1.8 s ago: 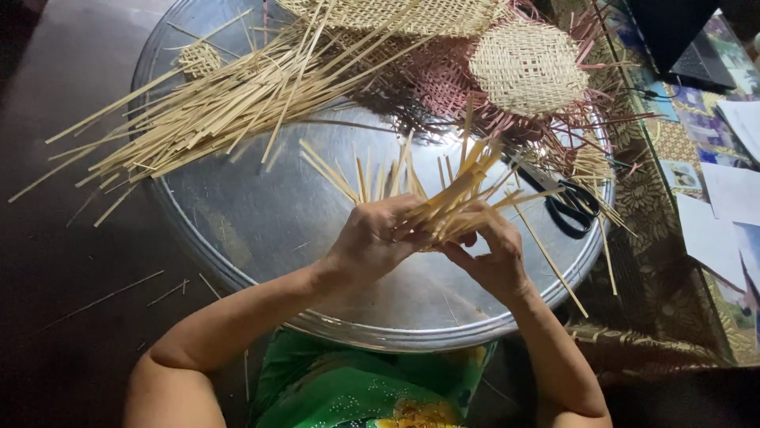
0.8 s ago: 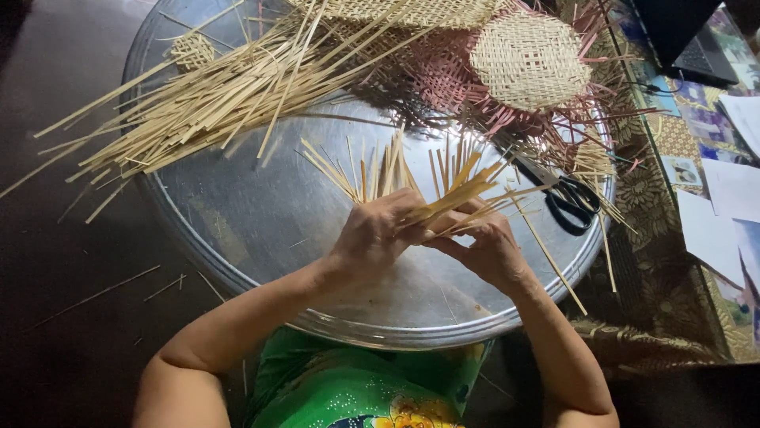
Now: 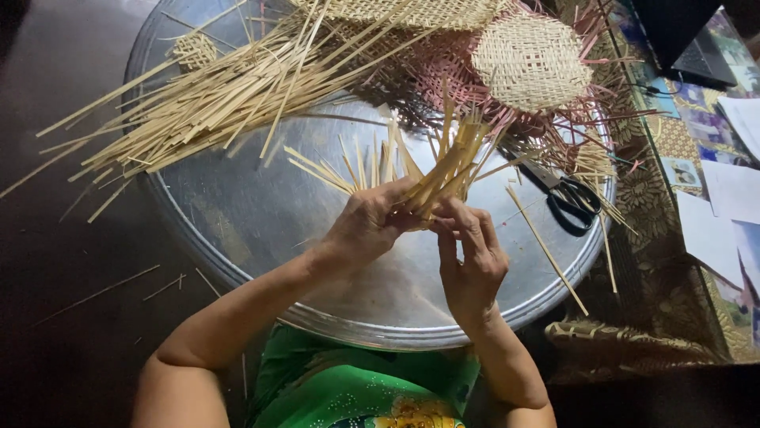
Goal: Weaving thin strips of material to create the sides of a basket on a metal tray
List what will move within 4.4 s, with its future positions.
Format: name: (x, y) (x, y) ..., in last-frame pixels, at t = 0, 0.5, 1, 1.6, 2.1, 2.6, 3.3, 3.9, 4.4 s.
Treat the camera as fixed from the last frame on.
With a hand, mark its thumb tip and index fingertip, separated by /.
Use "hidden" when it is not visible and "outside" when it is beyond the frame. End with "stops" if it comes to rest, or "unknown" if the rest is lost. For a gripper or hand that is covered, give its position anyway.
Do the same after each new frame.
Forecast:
left hand: (440, 218)/(432, 214) (427, 215)/(426, 213) (420, 220)/(421, 216) (422, 222)/(417, 213) (426, 223)/(423, 213) (407, 213)/(413, 208) (396, 219)/(399, 210) (401, 219)/(398, 217) (394, 212)/(387, 216)
right hand: (442, 219)/(446, 198) (431, 216)/(435, 214) (425, 240)/(423, 242) (442, 210)/(453, 206) (434, 215)/(433, 218) (419, 219)/(434, 229) (435, 223)/(435, 201) (425, 224)/(427, 210) (424, 221)/(430, 212)

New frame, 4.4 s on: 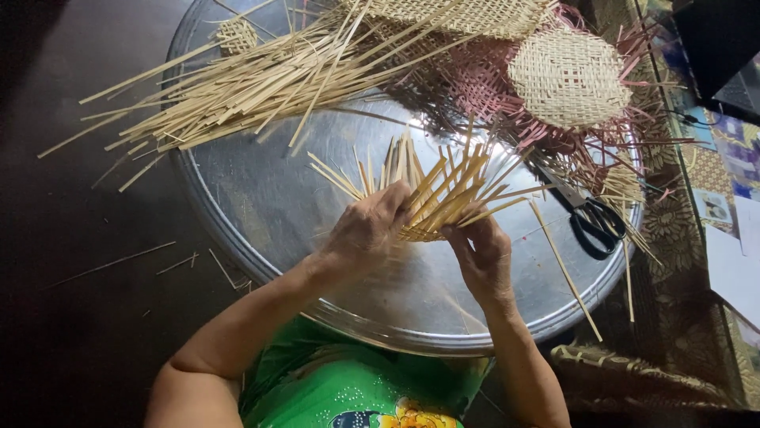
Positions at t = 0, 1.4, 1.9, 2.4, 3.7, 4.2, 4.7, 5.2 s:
partly woven straw basket: (427, 216) (428, 217) (419, 211) (417, 208) (477, 220) (476, 223) (475, 223) (465, 221)
left hand: (412, 214)/(405, 217) (417, 223)/(417, 217) (418, 225)/(406, 216) (384, 224)/(403, 216) (455, 222)/(435, 162) (464, 240)/(461, 188) (459, 231)/(457, 194) (453, 219)/(449, 196)
right hand: (441, 227)/(448, 218) (437, 228)/(444, 220) (427, 229)/(427, 230) (420, 223)/(432, 217) (527, 211)/(518, 225) (506, 217)/(500, 233) (506, 216)/(500, 233) (479, 219)/(481, 224)

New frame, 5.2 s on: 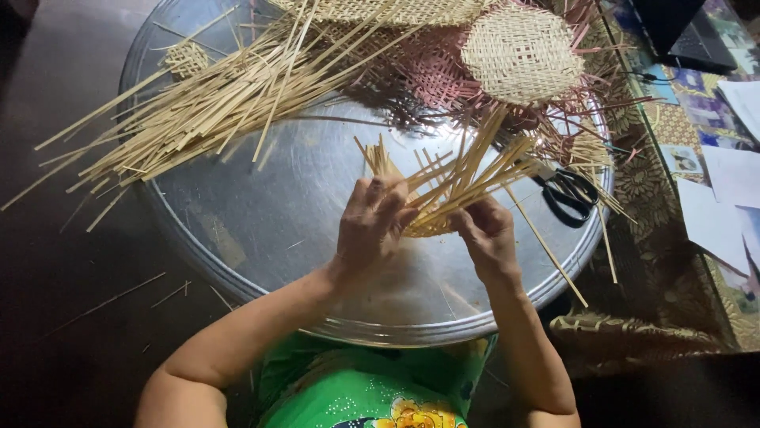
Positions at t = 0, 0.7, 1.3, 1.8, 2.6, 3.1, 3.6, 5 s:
partly woven straw basket: (432, 212) (433, 218) (434, 218) (438, 220) (425, 214) (428, 213) (426, 215) (457, 212)
left hand: (420, 211)/(413, 190) (433, 213)/(409, 209) (435, 224)/(409, 218) (430, 224)/(411, 219) (418, 213)/(408, 197) (424, 211)/(414, 211) (414, 214)/(407, 222) (461, 223)/(439, 210)
right hand: (446, 207)/(449, 212) (450, 224)/(459, 220) (453, 239)/(457, 231) (457, 229)/(458, 233) (434, 230)/(438, 228) (443, 234)/(450, 215) (441, 230)/(447, 200) (453, 196)/(459, 215)

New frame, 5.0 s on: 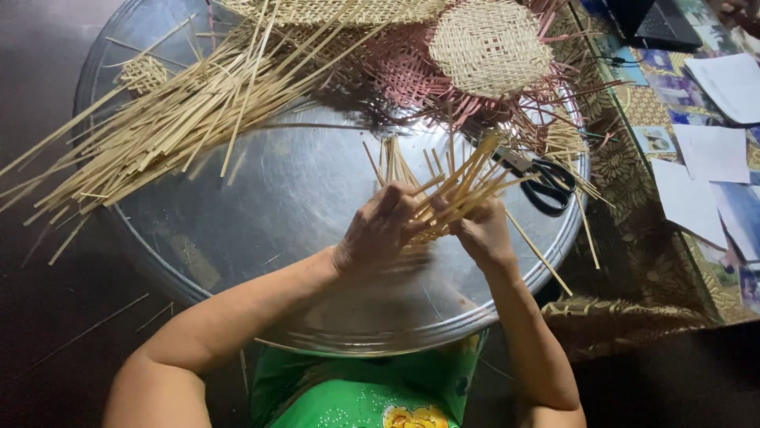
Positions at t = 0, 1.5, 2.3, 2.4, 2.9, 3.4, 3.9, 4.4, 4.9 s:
partly woven straw basket: (430, 216) (398, 214) (401, 203) (402, 203) (397, 197) (394, 191) (394, 190) (393, 193) (398, 194)
left hand: (434, 227)/(412, 216) (389, 186)/(411, 175) (406, 207)/(402, 204) (405, 209)/(399, 207) (402, 195)/(396, 198) (393, 179)/(389, 186) (391, 177)/(391, 184) (392, 181)/(389, 191) (410, 217)/(394, 201)
right hand: (425, 201)/(433, 218) (418, 206)/(420, 200) (415, 201)/(417, 193) (417, 202)/(420, 193) (420, 200)/(414, 193) (422, 191)/(411, 183) (414, 195)/(414, 185) (405, 194)/(408, 183) (408, 202)/(413, 190)

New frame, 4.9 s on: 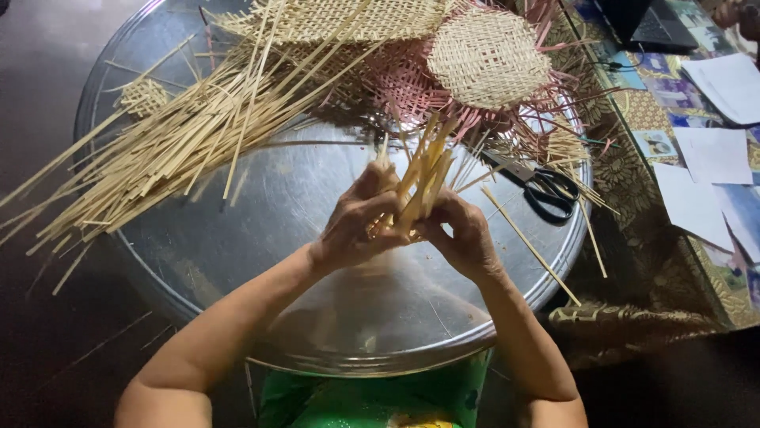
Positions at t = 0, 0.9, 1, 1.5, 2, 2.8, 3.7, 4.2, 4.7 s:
partly woven straw basket: (404, 214) (403, 213) (406, 213) (407, 212) (404, 208) (385, 219) (383, 223) (380, 219) (382, 212)
left hand: (416, 238)/(399, 221) (406, 208)/(413, 191) (407, 208)/(416, 189) (406, 207)/(421, 198) (414, 205)/(412, 199) (390, 217)/(387, 214) (391, 218)/(381, 212) (389, 216)/(377, 212) (389, 210)/(378, 203)
right hand: (413, 221)/(418, 208) (418, 219)/(421, 209) (419, 217)/(420, 208) (422, 214)/(422, 203) (423, 216)/(417, 201) (388, 219)/(391, 217) (396, 223)/(395, 217) (391, 219)/(391, 185) (396, 212)/(398, 205)

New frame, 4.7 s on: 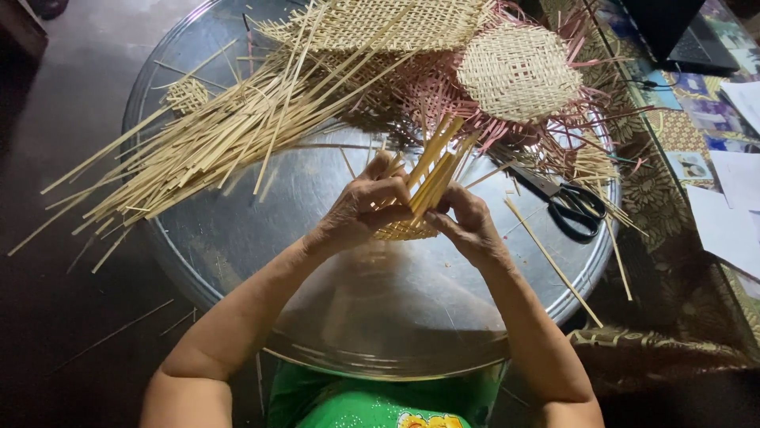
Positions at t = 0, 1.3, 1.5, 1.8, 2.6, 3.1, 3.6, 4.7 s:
partly woven straw basket: (408, 214) (420, 213) (426, 213) (429, 215) (422, 213) (428, 219) (424, 221) (436, 209)
left hand: (416, 213)/(405, 205) (421, 211)/(416, 210) (417, 211)/(414, 211) (413, 219)/(413, 215) (406, 209)/(415, 200) (422, 227)/(433, 152) (427, 214)/(419, 131) (421, 231)/(430, 229)
right hand: (421, 216)/(424, 209) (414, 216)/(418, 210) (429, 200)/(433, 175) (439, 192)/(440, 194) (424, 207)/(447, 221) (406, 212)/(422, 193) (421, 189)/(422, 189) (447, 173)/(437, 175)

